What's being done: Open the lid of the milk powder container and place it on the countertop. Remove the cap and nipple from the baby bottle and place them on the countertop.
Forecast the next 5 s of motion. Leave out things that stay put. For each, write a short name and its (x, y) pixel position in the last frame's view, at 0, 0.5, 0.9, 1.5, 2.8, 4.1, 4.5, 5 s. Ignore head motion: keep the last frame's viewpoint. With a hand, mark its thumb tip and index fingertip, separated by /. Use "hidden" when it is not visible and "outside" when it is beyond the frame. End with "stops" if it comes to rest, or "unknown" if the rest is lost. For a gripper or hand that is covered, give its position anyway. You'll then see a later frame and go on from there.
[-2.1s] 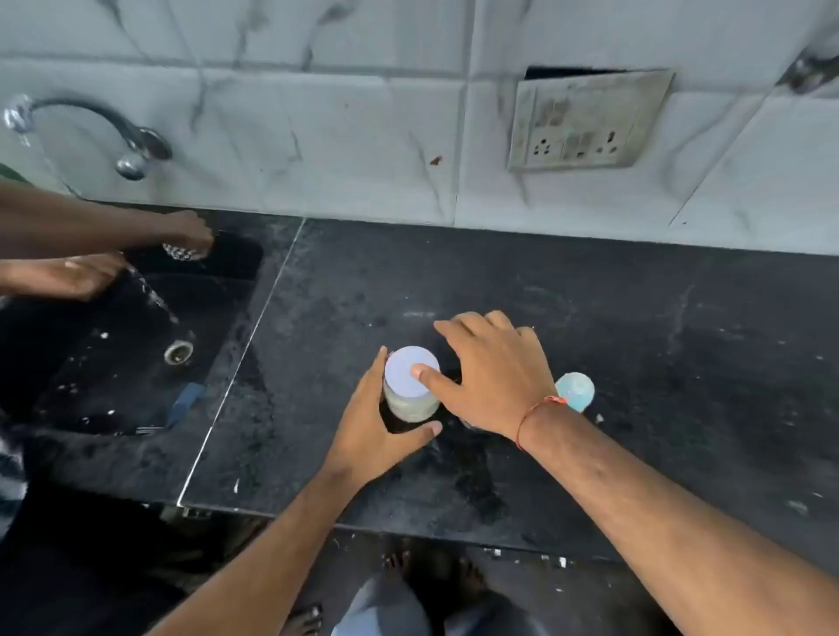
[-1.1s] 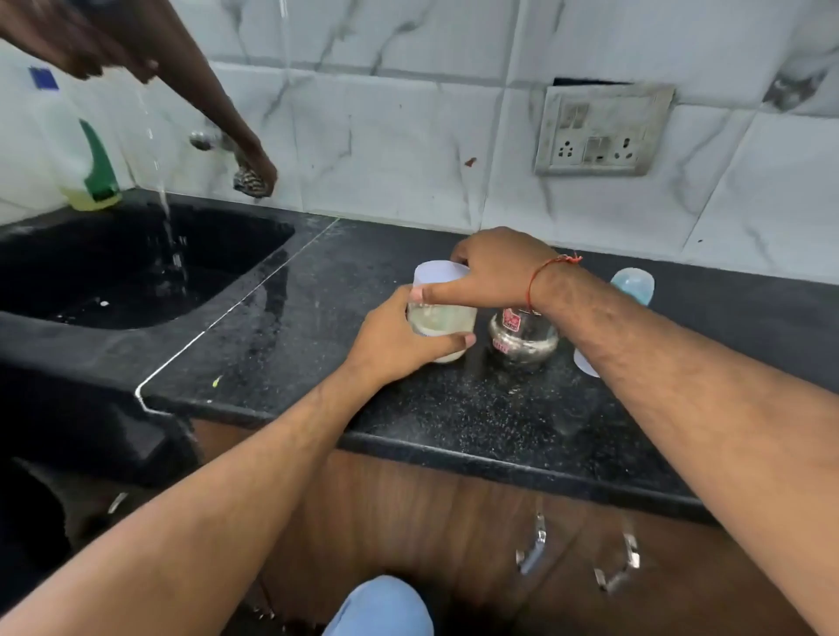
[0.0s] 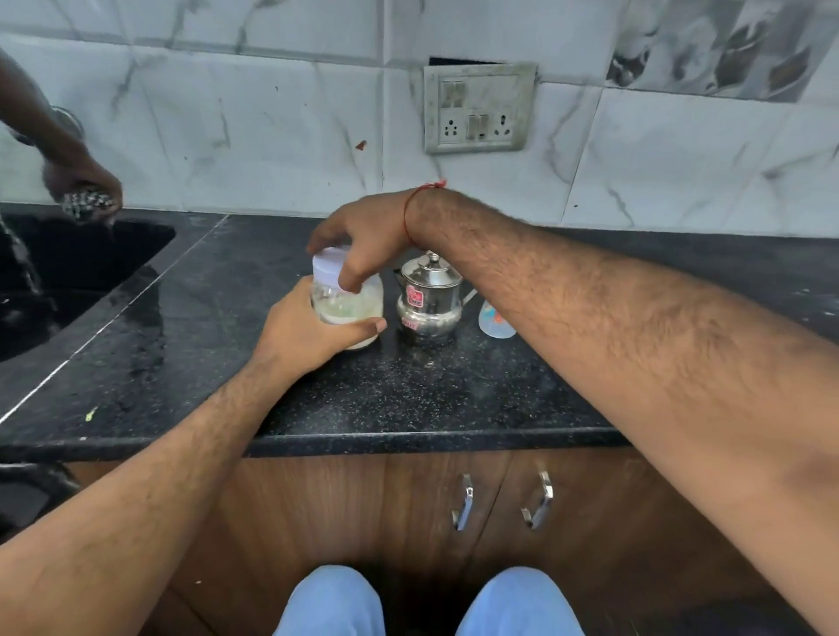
white round jar lid: (336, 265) (339, 265) (342, 266) (344, 253) (591, 348) stops
clear printed baby bottle: (497, 321) (497, 321) (497, 321) (497, 321) (497, 321) (467, 353) stops
clear bottle cap: (519, 254) (519, 254) (519, 254) (519, 254) (519, 254) (483, 289) stops
bottle nipple with blue ring: (514, 270) (514, 270) (514, 270) (514, 270) (514, 270) (475, 318) stops
left hand: (382, 320)/(342, 285) (384, 319)/(342, 290) (384, 321)/(342, 288) (385, 325)/(342, 288) (384, 348)/(317, 250) (492, 367)/(471, 319) (491, 363)/(470, 320) (485, 366)/(472, 324)
right hand: (342, 287)/(315, 249) (331, 282)/(326, 247) (342, 284)/(317, 246) (337, 269)/(311, 228) (581, 369)/(600, 328) (459, 313)/(475, 294) (458, 312)/(467, 289) (465, 314)/(464, 287)

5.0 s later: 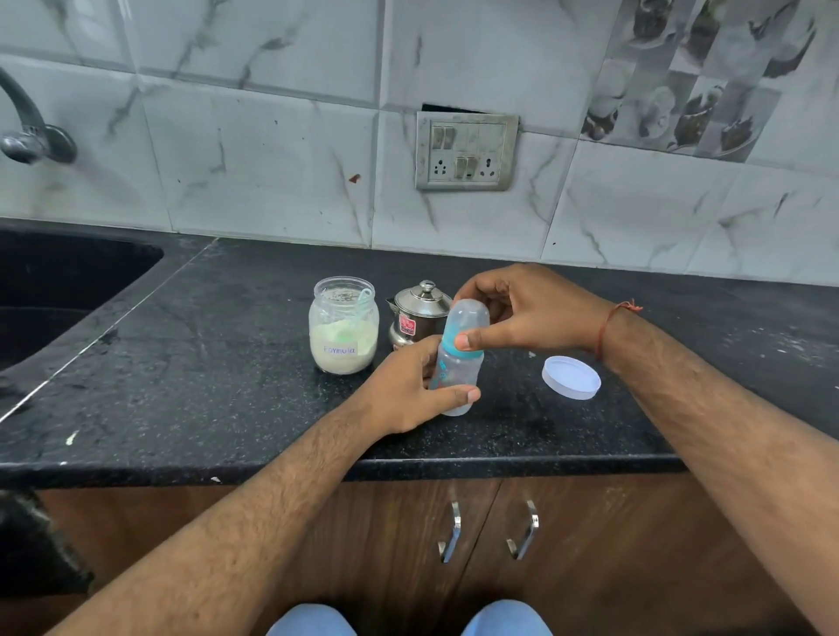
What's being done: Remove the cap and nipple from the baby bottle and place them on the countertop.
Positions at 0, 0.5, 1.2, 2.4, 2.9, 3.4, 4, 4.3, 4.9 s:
clear bottle cap: (468, 317) (490, 294) (513, 333) (497, 336) stops
right hand: (455, 342)/(454, 316) (489, 315)/(479, 276) (508, 356)/(508, 318) (496, 361)/(494, 304) (440, 349)/(466, 341) (459, 360)/(442, 333) (463, 360)/(440, 323) (461, 357)/(438, 320) (461, 361)/(434, 327)

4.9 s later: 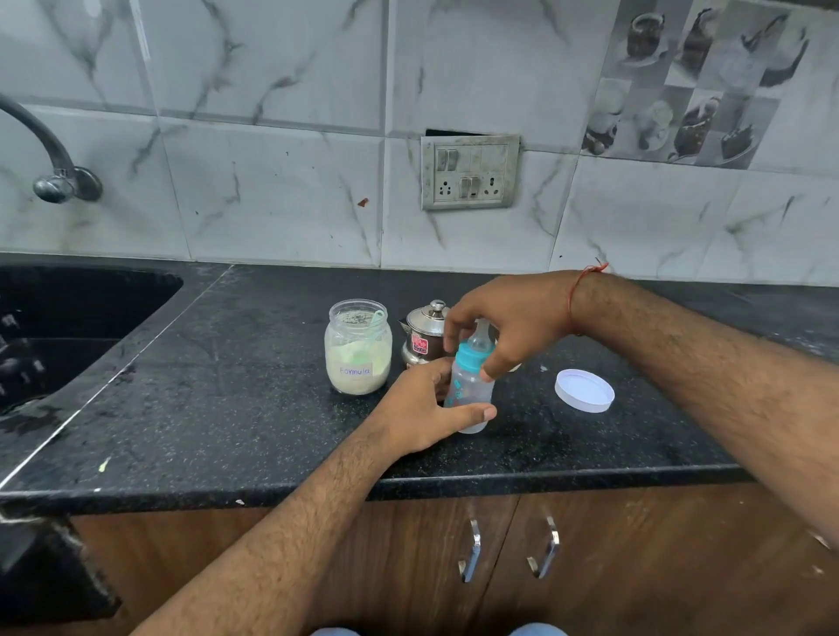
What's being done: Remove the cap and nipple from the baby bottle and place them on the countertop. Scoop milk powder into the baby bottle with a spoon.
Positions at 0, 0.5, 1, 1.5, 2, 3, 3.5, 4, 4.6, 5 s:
clear jar of milk powder: (358, 349) (358, 349) (358, 349) (358, 349) (358, 349) (371, 343) (394, 350) stops
bottle nipple with blue ring: (473, 354) (475, 348) (519, 294) (516, 320) (513, 332) (512, 341) stops
light green measuring scoop: (370, 333) (370, 333) (370, 333) (370, 333) (370, 333) (379, 347) (402, 356) (398, 336) (398, 346) (404, 320)
left hand: (489, 407)/(477, 377) (489, 407)/(476, 374) (494, 413)/(479, 367) (497, 417)/(477, 354) (475, 383)/(446, 313) (409, 370)/(375, 314) (425, 390)/(387, 312) (423, 382)/(383, 310) stops
right hand: (476, 378)/(448, 345) (481, 371)/(453, 342) (508, 298)/(516, 287) (505, 329)/(524, 326) (498, 345)/(517, 340) (406, 306)/(400, 301) (414, 347)/(422, 344) (401, 318)/(408, 319) (402, 327)/(406, 340) (416, 293)/(420, 315)

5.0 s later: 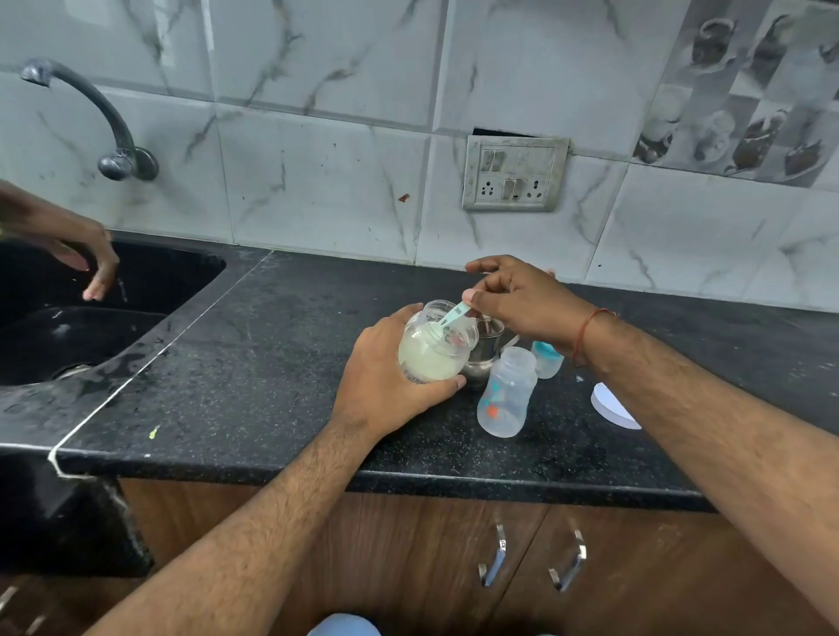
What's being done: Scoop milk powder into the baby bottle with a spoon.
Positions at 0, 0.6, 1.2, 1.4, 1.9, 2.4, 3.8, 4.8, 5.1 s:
clear jar of milk powder: (435, 345) (410, 338) (411, 350) stops
light green measuring scoop: (448, 319) (512, 293) (556, 324) (553, 326) (547, 331) (540, 338) (538, 349) (536, 347) (544, 342)
left hand: (462, 380)/(426, 308) (444, 366)/(396, 307) (522, 402)/(485, 334) (520, 409)/(501, 366) (520, 399)/(500, 361) (522, 401)/(495, 356) (522, 406)/(490, 359) stops
right hand: (461, 293)/(464, 315) (539, 275)/(535, 288) (593, 301)/(583, 314) (589, 304)/(581, 316) (584, 306)/(573, 324) (574, 312)/(568, 329) (559, 323)/(554, 333) (562, 319)/(557, 329) (574, 312)/(570, 334)

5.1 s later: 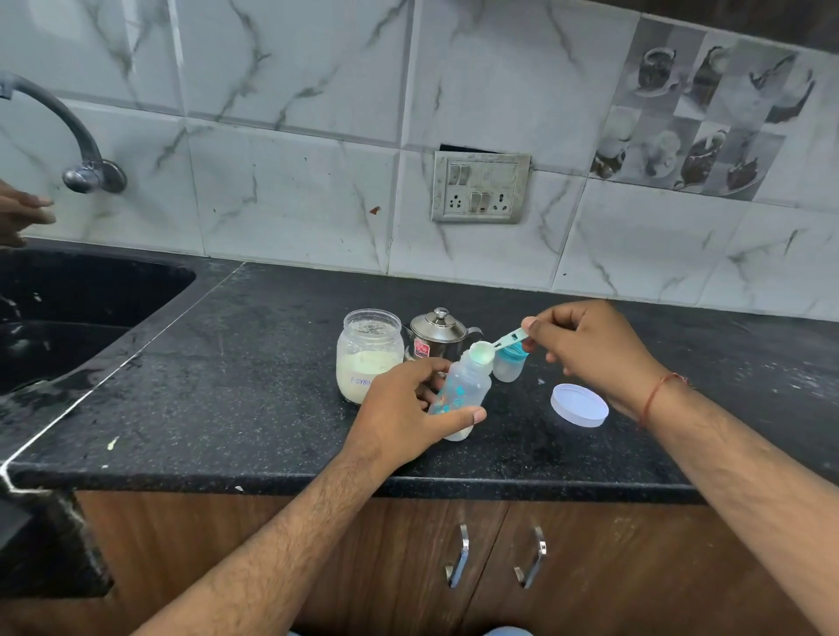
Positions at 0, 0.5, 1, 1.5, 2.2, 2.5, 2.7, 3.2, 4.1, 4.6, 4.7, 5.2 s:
clear jar of milk powder: (368, 355) (368, 355) (373, 349) (388, 354) (390, 354) (387, 351) (388, 350) (388, 355) (374, 346) (362, 355) stops
light green measuring scoop: (498, 345) (507, 320) (471, 314) (402, 342) (404, 343) (410, 324) (417, 324) (400, 343) (437, 314) (492, 336) (500, 339) (511, 338)
left hand: (482, 410)/(453, 366) (438, 377)/(415, 357) (411, 383)/(369, 327) (415, 394)/(383, 314) (417, 392)/(382, 312) (417, 389)/(378, 311) (418, 388)/(378, 309) (418, 391)/(379, 307) (411, 376)/(373, 314) (387, 351)/(316, 290) (405, 368)/(361, 297) (476, 408)/(460, 372)
right hand: (526, 317)/(522, 337) (545, 305)/(535, 325) (506, 291)/(497, 306) (412, 330)/(413, 334) (413, 320)/(410, 331) (435, 309)/(431, 311) (442, 304)/(438, 311) (403, 327)/(405, 344) (465, 295)/(460, 297) (525, 317)/(518, 321) (535, 320)/(525, 324) (548, 318)/(538, 324)

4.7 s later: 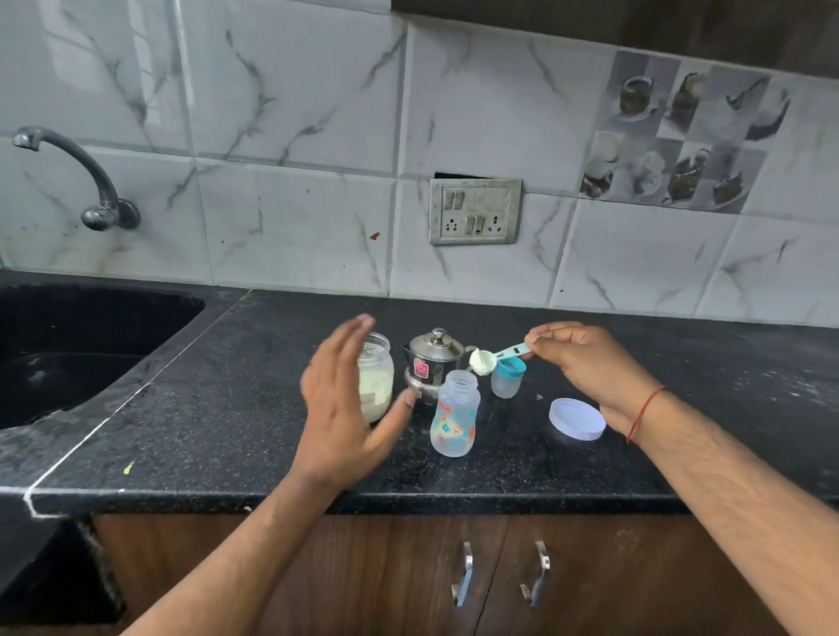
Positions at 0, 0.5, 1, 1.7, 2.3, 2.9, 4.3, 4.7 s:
light green measuring scoop: (497, 357) (507, 356) (495, 364) (486, 372) (474, 371) stops
left hand: (405, 387)/(362, 321) (475, 424)/(459, 390) (474, 420)/(459, 381) (475, 422)/(460, 385) (473, 417)/(453, 380) stops
right hand: (529, 338)/(520, 342) (542, 336)/(533, 342) (527, 342)/(519, 348) (502, 344)/(507, 361) (491, 356)/(489, 363) (491, 354)/(484, 359) (492, 357)/(487, 362) (494, 358)/(490, 365)

